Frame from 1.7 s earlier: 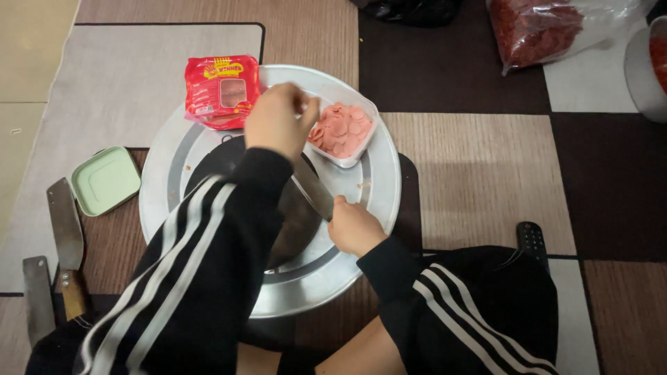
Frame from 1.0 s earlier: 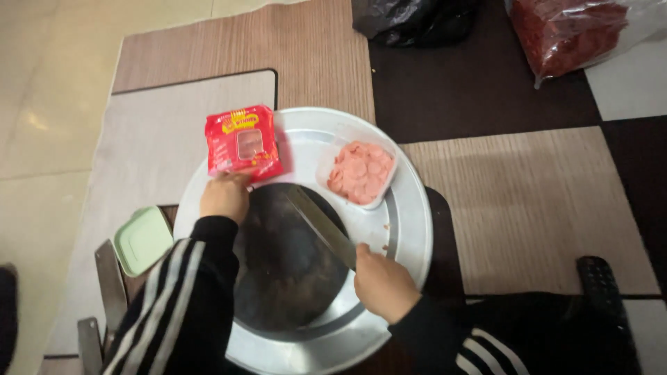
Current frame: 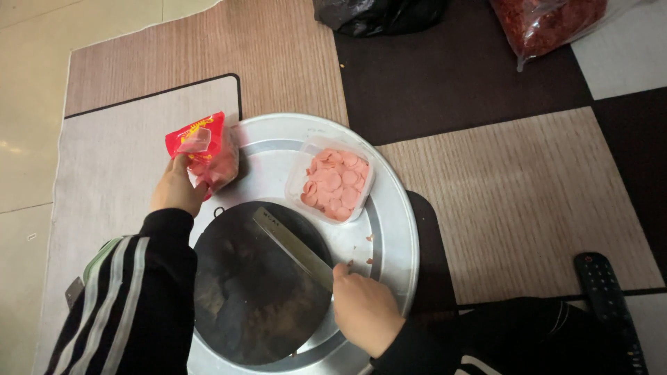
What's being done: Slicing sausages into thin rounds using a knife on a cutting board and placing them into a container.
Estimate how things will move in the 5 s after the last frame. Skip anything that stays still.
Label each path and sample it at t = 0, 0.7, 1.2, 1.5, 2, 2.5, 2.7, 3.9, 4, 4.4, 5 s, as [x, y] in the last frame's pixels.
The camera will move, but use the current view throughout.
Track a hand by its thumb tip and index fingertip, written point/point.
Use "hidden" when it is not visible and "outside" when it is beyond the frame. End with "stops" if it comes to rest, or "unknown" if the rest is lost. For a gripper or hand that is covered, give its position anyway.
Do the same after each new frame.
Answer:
kitchen knife with wooden handle: [299, 251] [303, 255] [304, 253] [308, 251] [265, 254] [223, 298] [239, 289] [212, 295] [209, 293] [205, 276] [267, 273]
red sausage package: [203, 152] [209, 161] [213, 167] [204, 178] stops
pink sausage: hidden hidden [219, 201] [192, 231] [221, 309] [215, 298] [214, 298] [217, 289] [217, 289] [220, 290] [225, 288]
left hand: [204, 184]/[190, 161] [218, 205]/[211, 207] [214, 217]/[205, 215] [188, 242]/[172, 238] [228, 317]/[227, 307] [215, 306]/[216, 288] [214, 306]/[212, 286] [214, 296]/[218, 295] [216, 284]/[223, 300] [211, 286]/[219, 286] [227, 295]/[230, 291]
right hand: [345, 295]/[345, 274] [350, 299]/[351, 275] [353, 294]/[352, 272] [355, 289]/[354, 281] [291, 301]/[301, 282] [255, 349]/[250, 327] [265, 341]/[265, 313] [245, 355]/[240, 318] [241, 342]/[241, 311] [234, 322]/[234, 293] [271, 327]/[282, 299]

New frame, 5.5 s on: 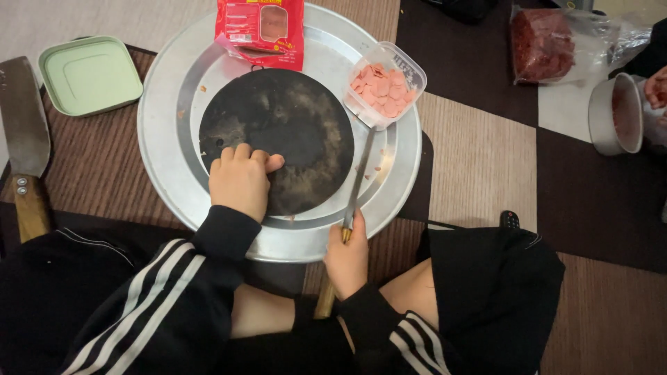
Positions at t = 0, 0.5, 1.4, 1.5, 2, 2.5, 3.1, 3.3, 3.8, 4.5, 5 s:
kitchen knife with wooden handle: [359, 179] [321, 172] [297, 163] [299, 164] [300, 168] [300, 162] [292, 152] [286, 147] [287, 153] [285, 148] [280, 137]
pink sausage: [272, 164] [277, 152] [270, 150] [270, 150] [272, 153] [273, 155] [274, 156] [276, 155] [278, 156] [273, 156] [272, 158]
left hand: [262, 175]/[262, 162] [268, 160]/[276, 151] [270, 162]/[279, 155] [270, 164]/[282, 155] [279, 159]/[271, 164] [272, 165]/[273, 167] [272, 168]/[272, 169] [276, 166]/[278, 162] [278, 160]/[281, 157] [274, 164]/[274, 164] [279, 167]/[273, 164]
right hand: [338, 224]/[355, 207] [315, 219]/[324, 188] [323, 231]/[320, 197] [323, 232]/[322, 198] [324, 234]/[323, 202] [319, 229]/[321, 197] [312, 215]/[314, 187] [307, 213]/[308, 183] [310, 215]/[309, 188] [308, 212]/[308, 185] [304, 201]/[303, 173]

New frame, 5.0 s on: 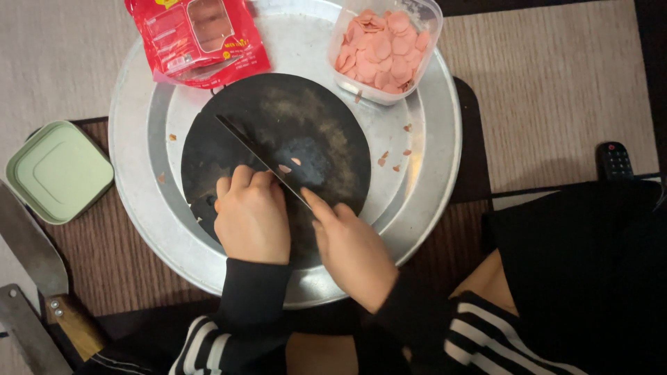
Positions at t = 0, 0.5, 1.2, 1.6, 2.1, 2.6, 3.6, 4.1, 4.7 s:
kitchen knife with wooden handle: [263, 158] [277, 180] [249, 149] [273, 174] [272, 175] [280, 180] [271, 171] [293, 163] [279, 183]
left hand: [279, 186]/[271, 184] [269, 182]/[265, 194] [277, 186]/[270, 186] [269, 185]/[264, 193] [266, 189]/[266, 195] [269, 180]/[266, 196] [268, 191]/[268, 193] [268, 187]/[274, 182] [272, 179]/[265, 198]
right hand: [318, 226]/[307, 189] [331, 252]/[323, 209] [309, 214]/[297, 177] [329, 247]/[321, 205] [325, 247]/[318, 205] [332, 251]/[323, 211] [324, 244]/[315, 203] [335, 237]/[329, 198] [331, 256]/[323, 212]

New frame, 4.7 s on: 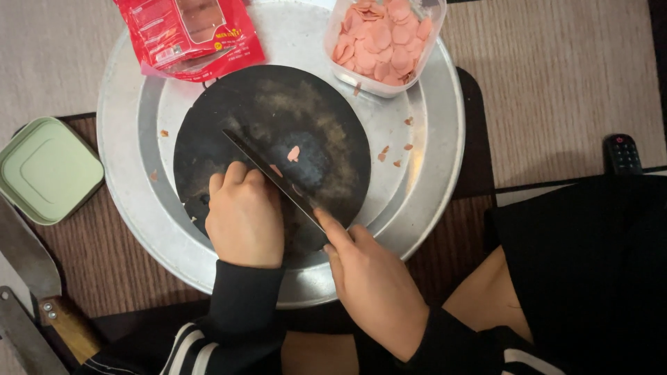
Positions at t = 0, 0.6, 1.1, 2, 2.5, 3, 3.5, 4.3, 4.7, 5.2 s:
kitchen knife with wooden handle: [274, 178] [262, 166] [263, 161] [275, 183] [266, 172] [270, 174] [271, 170] [279, 185] [267, 173] [244, 150]
left hand: [267, 174]/[260, 194] [266, 175]/[263, 194] [264, 187]/[266, 185] [267, 180]/[262, 194] [266, 177]/[262, 195] [263, 187]/[263, 195] [263, 188]/[266, 180] [269, 178]/[263, 193] [265, 184]/[264, 192] [268, 193]/[263, 189]
right hand: [330, 254]/[321, 208] [320, 238]/[313, 197] [319, 236]/[309, 195] [334, 256]/[325, 214] [324, 246]/[315, 204] [327, 246]/[319, 205] [326, 238]/[316, 200] [337, 258]/[329, 216] [327, 246]/[317, 204] [303, 215]/[295, 183]

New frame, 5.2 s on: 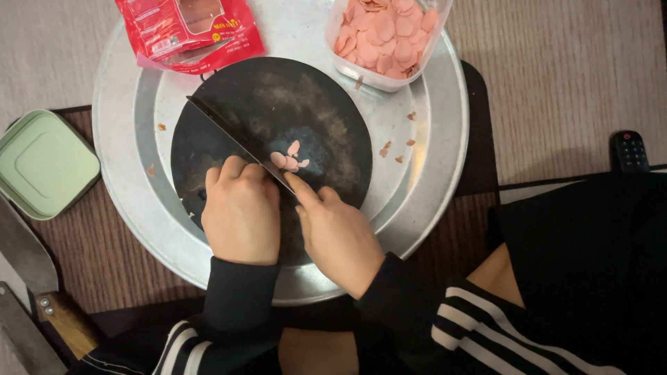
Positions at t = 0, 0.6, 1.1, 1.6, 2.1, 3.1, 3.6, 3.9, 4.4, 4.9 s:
kitchen knife with wooden handle: [242, 144] [269, 178] [276, 183] [262, 167] [237, 145] [273, 184] [255, 164] [242, 149] [265, 179] [268, 182]
right hand: [302, 210]/[294, 178] [331, 252]/[320, 210] [336, 258]/[328, 214] [323, 241]/[314, 201] [301, 210]/[291, 176] [334, 258]/[325, 214] [318, 235]/[307, 195] [304, 219]/[296, 180] [327, 252]/[316, 209] [332, 256]/[320, 212]

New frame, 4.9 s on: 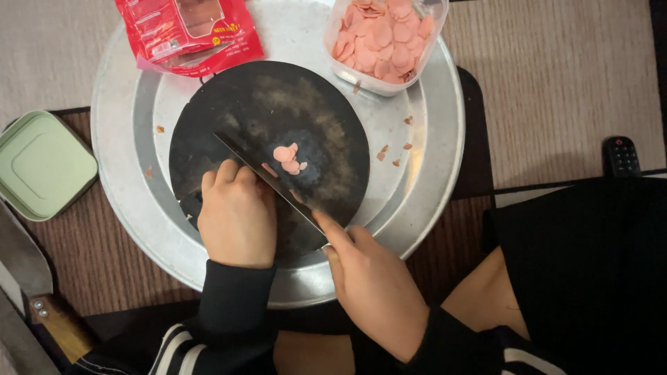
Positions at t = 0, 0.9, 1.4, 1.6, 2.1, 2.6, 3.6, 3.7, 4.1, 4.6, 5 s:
kitchen knife with wooden handle: [269, 181] [242, 149] [270, 181] [271, 182] [261, 170] [242, 149] [270, 181] [269, 181] [261, 171] [242, 149] [256, 160]
right hand: [332, 255]/[321, 212] [304, 217]/[294, 181] [332, 257]/[321, 214] [332, 257]/[323, 214] [322, 244]/[312, 205] [302, 222]/[296, 184] [330, 258]/[320, 212] [330, 257]/[320, 212] [323, 247]/[315, 206] [301, 223]/[294, 184] [314, 233]/[305, 193]

